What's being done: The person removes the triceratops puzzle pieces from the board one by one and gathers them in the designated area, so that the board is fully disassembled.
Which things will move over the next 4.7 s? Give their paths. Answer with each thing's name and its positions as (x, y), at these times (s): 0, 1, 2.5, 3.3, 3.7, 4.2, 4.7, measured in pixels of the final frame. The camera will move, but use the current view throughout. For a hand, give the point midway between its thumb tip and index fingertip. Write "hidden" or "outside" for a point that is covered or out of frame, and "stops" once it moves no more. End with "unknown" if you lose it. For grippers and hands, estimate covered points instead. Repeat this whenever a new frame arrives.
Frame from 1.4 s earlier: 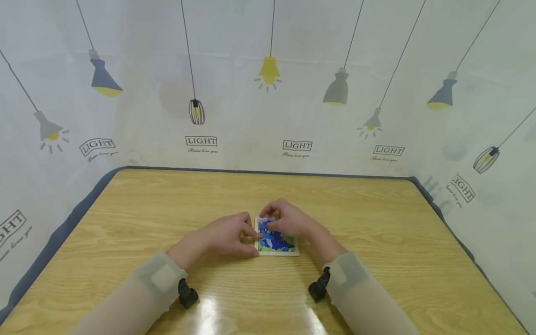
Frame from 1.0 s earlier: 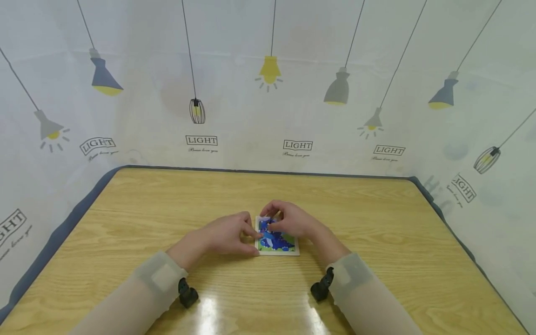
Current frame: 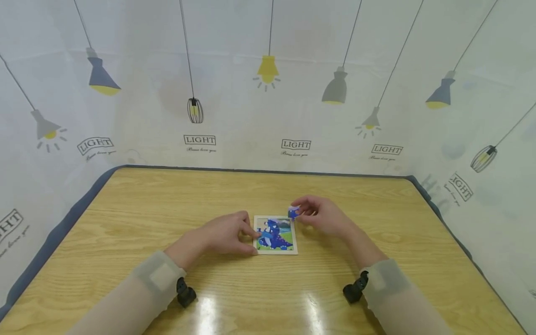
blue and pink corner puzzle piece: (293, 212) (331, 201) hidden (330, 201) stops
right hand: (294, 210) (329, 198) (317, 201) (273, 220) stops

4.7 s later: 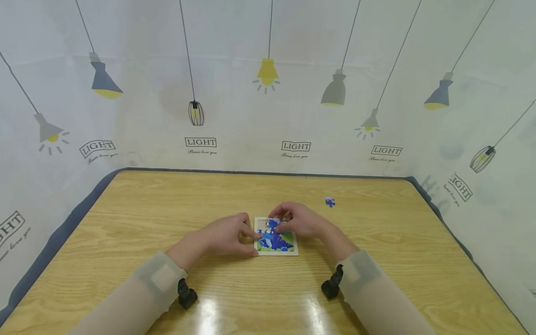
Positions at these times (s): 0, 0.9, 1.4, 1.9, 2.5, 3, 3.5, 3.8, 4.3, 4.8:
blue and white edge puzzle piece: (273, 223) (315, 206) (348, 203) stops
right hand: (273, 221) (315, 202) (346, 199) (345, 197) (346, 198) (329, 201) (288, 221) stops

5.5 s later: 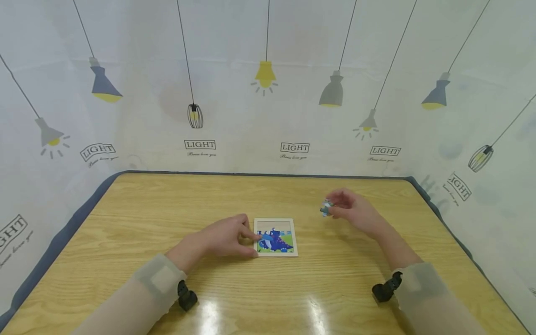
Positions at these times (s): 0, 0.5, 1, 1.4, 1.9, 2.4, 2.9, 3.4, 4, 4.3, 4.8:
teal mountain corner puzzle piece: (326, 208) (367, 201) stops
right hand: (326, 201) (363, 195) (366, 200) (365, 198) (363, 200) (363, 199) (356, 198) (301, 214) (269, 227) (267, 233) (268, 233)

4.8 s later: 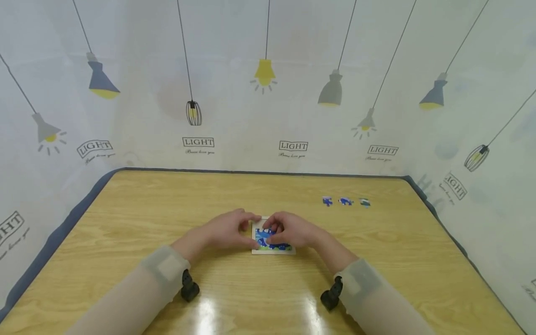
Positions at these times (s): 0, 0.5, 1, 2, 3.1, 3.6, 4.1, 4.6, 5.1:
light blue edge puzzle piece: (262, 234) (263, 233) (263, 231) (329, 217) stops
right hand: (266, 231) (266, 230) (268, 226) (329, 211) (330, 214) (324, 212) (279, 226) (274, 230) (274, 230)

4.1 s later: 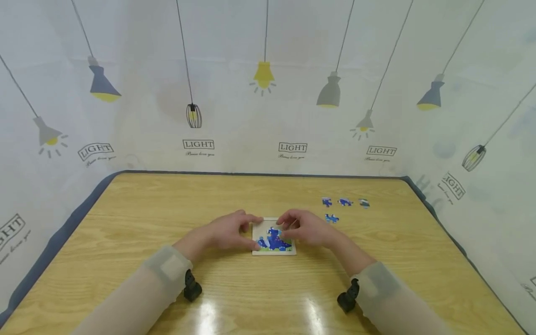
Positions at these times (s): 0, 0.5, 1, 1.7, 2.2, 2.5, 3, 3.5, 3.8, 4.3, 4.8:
dark blue cross-shaped puzzle piece: (274, 235) (273, 235) (273, 234) (274, 232) (306, 219) (338, 217) (354, 220) stops
right hand: (279, 227) (274, 231) (274, 231) (276, 223) (308, 211) (337, 210) (352, 212) (349, 214) (347, 214) (348, 210) (301, 226)

